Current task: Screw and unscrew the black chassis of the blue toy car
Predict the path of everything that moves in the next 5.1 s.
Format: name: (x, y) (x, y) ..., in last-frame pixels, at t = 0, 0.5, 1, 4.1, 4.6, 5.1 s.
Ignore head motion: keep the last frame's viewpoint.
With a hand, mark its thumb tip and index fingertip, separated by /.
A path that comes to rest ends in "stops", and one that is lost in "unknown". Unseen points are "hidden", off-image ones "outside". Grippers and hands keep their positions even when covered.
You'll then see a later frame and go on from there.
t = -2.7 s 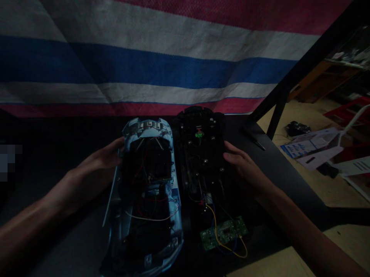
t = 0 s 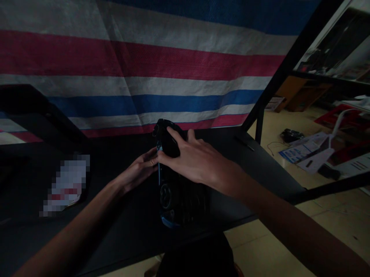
blue toy car body shell: (172, 189) (174, 190) (176, 180) stops
black toy car chassis: (179, 178) (179, 188) (178, 182) stops
red-handled screwdriver: hidden (210, 163) hidden hidden (211, 162) (203, 151)
right hand: (155, 155)/(169, 128) (155, 166)/(168, 143) (177, 156)/(177, 146) (190, 164)/(194, 160) (210, 147)/(208, 144) (203, 143)/(202, 142)

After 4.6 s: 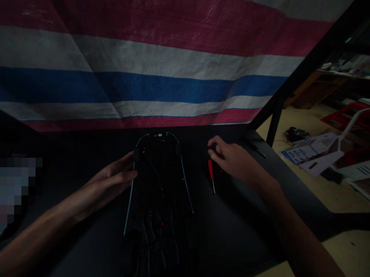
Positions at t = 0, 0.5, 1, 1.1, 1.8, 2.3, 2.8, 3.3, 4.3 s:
red-handled screwdriver: (211, 172) (201, 163) (199, 164) (199, 164) (191, 171) (188, 165) (191, 164) (191, 164) (188, 162)
right hand: (211, 153)/(208, 147) (201, 151)/(200, 150) (205, 155)/(208, 151) (204, 155)/(207, 151) (189, 167)/(184, 172) (181, 163)/(174, 166) (182, 161)/(177, 161) (182, 163)/(176, 164) (188, 169)/(181, 165)

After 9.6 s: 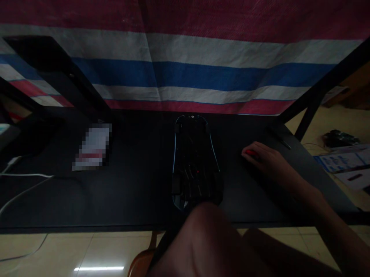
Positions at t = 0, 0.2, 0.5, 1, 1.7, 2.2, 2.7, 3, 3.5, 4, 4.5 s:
blue toy car body shell: (195, 159) (195, 159) (195, 159) (195, 159) (184, 158) (185, 155) (187, 157) (195, 156) stops
black toy car chassis: (196, 159) (196, 159) (196, 159) (196, 159) (184, 157) (185, 154) (187, 156) (196, 155) stops
red-handled screwdriver: (250, 153) (243, 154) (243, 150) (183, 142) (177, 140) (190, 116) (191, 126) (190, 127) (182, 129) (180, 132) (180, 133)
right hand: (243, 156)/(241, 156) (243, 156)/(241, 156) (241, 154)/(240, 155) (182, 145)/(182, 147) (175, 145)/(177, 147) (178, 110)/(183, 120) (182, 124)/(189, 131) (182, 130)/(186, 135) (173, 136)/(177, 140) (173, 139)/(175, 142) (172, 138)/(175, 143)

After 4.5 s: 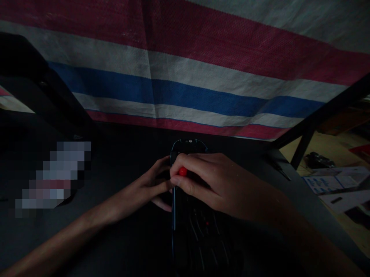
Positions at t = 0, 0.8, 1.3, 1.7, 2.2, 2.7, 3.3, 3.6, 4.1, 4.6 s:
blue toy car body shell: (198, 212) (199, 219) (198, 214) (197, 214) (197, 223) (198, 226) (197, 224) (202, 216) (201, 211) (203, 207)
black toy car chassis: (200, 212) (201, 222) (200, 214) (199, 214) (199, 225) (200, 229) (199, 225) (204, 216) (202, 211) (203, 207)
red-handled screwdriver: (182, 173) (183, 177) (185, 176) (184, 178) (183, 181) (178, 185) (195, 175) (202, 170) (227, 176) (228, 186)
left hand: (180, 180)/(176, 155) (181, 180)/(178, 155) (181, 180)/(176, 157) (182, 181)/(177, 156) (182, 182)/(179, 154) (182, 185)/(179, 155) (179, 186)/(178, 156) (179, 182)/(180, 157) (179, 178)/(177, 153) (172, 152)/(170, 154)
right hand: (171, 182)/(174, 188) (171, 177)/(174, 178) (173, 178)/(172, 179) (176, 176)/(175, 182) (175, 182)/(170, 181) (169, 186)/(169, 189) (175, 186)/(169, 193) (186, 162)/(179, 161) (221, 176)/(217, 172) (221, 153)/(218, 156)

